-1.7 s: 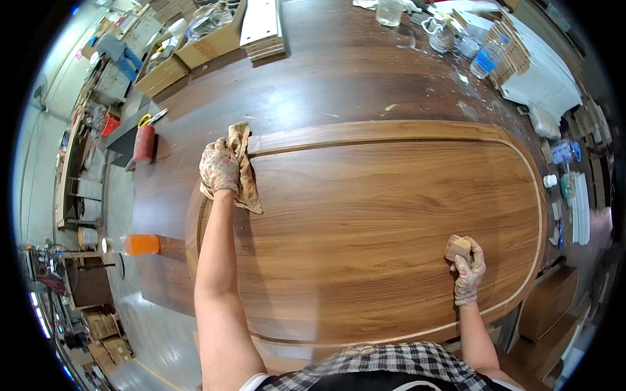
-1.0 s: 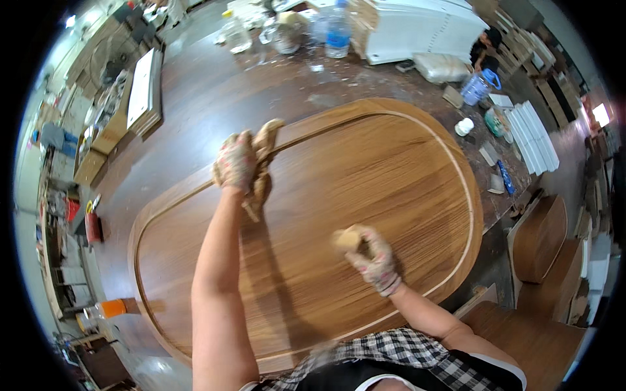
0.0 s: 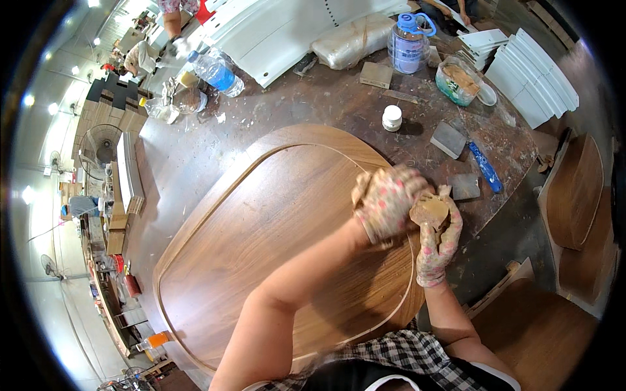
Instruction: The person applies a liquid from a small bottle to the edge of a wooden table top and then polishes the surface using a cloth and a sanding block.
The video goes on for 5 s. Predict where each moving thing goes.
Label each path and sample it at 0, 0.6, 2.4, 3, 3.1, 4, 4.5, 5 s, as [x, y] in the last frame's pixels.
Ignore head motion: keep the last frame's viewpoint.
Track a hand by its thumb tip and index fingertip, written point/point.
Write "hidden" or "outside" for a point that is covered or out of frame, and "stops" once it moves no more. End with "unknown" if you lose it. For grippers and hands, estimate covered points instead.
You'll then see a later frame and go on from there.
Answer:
stained tan cloth: [383, 200] [278, 225] [216, 257] [215, 330] [229, 338] [235, 292] [242, 303] [253, 329]
small brown sanding block: [429, 210] [442, 205] [297, 268] [274, 270] [279, 265] [269, 277] [265, 275] [242, 303]
left hand: [411, 212]/[423, 184] [267, 212]/[258, 206] [206, 254]/[201, 247] [210, 328]/[205, 325] [220, 329]/[214, 325] [218, 284]/[218, 279] [235, 309]/[228, 299] [253, 334]/[249, 308]
right hand: [425, 223]/[445, 198] [446, 225]/[458, 195] [301, 275]/[299, 257] [274, 275]/[272, 260] [278, 269]/[278, 256] [269, 280]/[268, 267] [268, 277]/[265, 269] [246, 307]/[241, 297]

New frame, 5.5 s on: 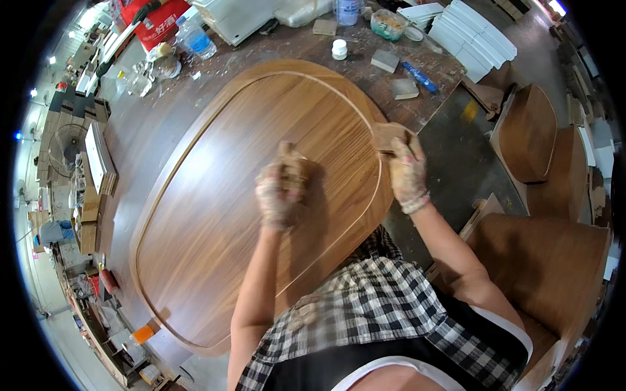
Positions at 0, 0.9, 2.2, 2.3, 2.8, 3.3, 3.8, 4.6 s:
oval wooden table top: [249, 195] [249, 195] [244, 217] [248, 222] [205, 262] [134, 198] [169, 236] [252, 254]
stained tan cloth: [291, 171] [289, 341] [301, 327] [300, 331] [216, 381] [164, 330] [187, 345] hidden
small brown sanding block: [389, 138] [389, 18] hidden hidden hidden hidden hidden hidden
left hand: [290, 180]/[282, 156] [274, 320]/[284, 318] [287, 325]/[280, 314] [283, 330]/[281, 316] [210, 381]/[188, 369] [146, 350]/[140, 338] [159, 358]/[152, 343] [213, 348]/[213, 337]
right hand: [396, 139]/[392, 128] [386, 17]/[396, 15] [314, 302]/[283, 303] [318, 318]/[283, 319] outside unknown

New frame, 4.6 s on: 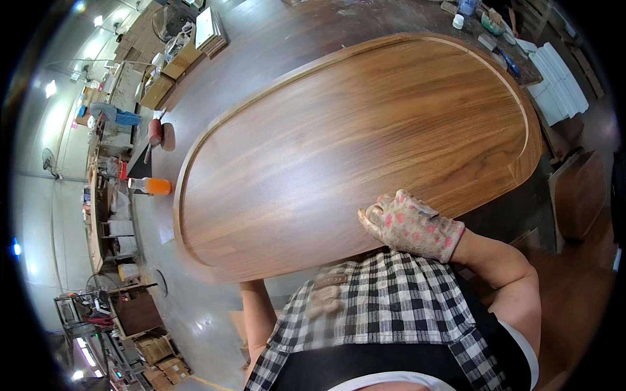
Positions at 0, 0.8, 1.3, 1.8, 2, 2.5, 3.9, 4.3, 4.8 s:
oval wooden table top: [337, 156] [286, 123] [259, 47] [320, 34] [320, 39] [311, 62] [346, 144] stops
stained tan cloth: hidden [234, 211] [157, 188] [176, 201] [170, 208] [178, 214] [185, 201] [302, 77] [316, 38]
left hand: [236, 234]/[243, 223] [193, 201]/[198, 190] [119, 194]/[123, 192] [144, 187]/[145, 188] [140, 191]/[140, 192] [145, 195]/[147, 190] [165, 188]/[161, 187] [282, 93]/[275, 86] [204, 201]/[192, 196]
right hand: [384, 230]/[366, 212] [406, 58]/[333, 36] unknown

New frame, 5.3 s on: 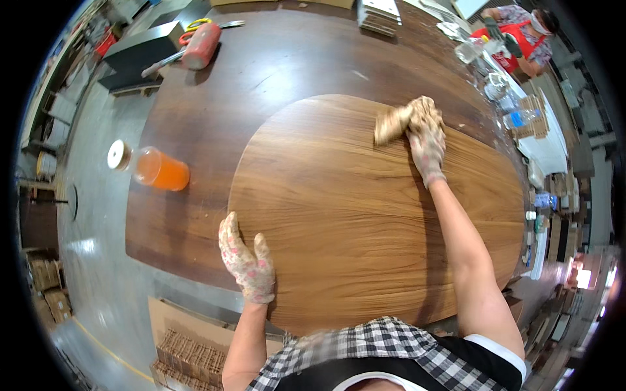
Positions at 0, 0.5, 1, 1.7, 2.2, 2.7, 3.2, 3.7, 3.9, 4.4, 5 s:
stained tan cloth: [409, 119] [317, 122] [321, 188] [467, 245] [491, 249] [505, 198] [450, 153] [514, 241] [481, 261] [474, 234] [452, 147]
left hand: [257, 236]/[232, 216] [211, 286]/[190, 271] [195, 297]/[184, 281] [269, 221]/[264, 196] [342, 204]/[345, 181] [327, 195]/[324, 174] [315, 203]/[309, 181] [312, 200]/[303, 178] [313, 197]/[305, 174] [315, 188]/[314, 169] [261, 332]/[251, 318]
right hand: [400, 133]/[409, 119] [299, 143]/[289, 125] [319, 203]/[308, 187] [447, 261]/[454, 250] [474, 262]/[483, 252] [497, 200]/[501, 195] [453, 157]/[449, 150] [503, 248]/[516, 241] [480, 278]/[493, 265] [471, 231]/[489, 212] [447, 142]/[460, 132]

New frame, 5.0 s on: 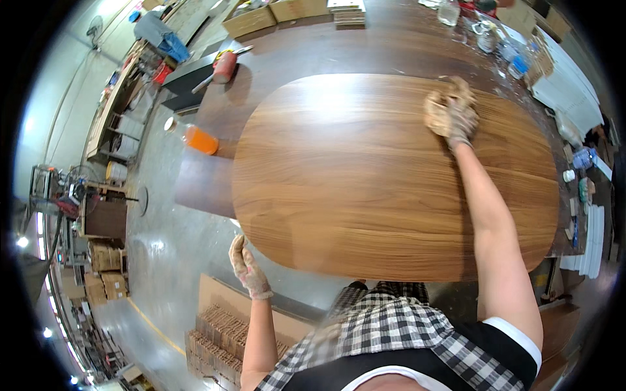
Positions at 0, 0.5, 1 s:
stained tan cloth: [448, 108] [291, 255] [523, 253]
left hand: [246, 250]/[242, 238] [237, 247]/[233, 233] [435, 213]/[444, 207]
right hand: [440, 103]/[455, 92] [310, 273]/[297, 268] [525, 266]/[532, 259]

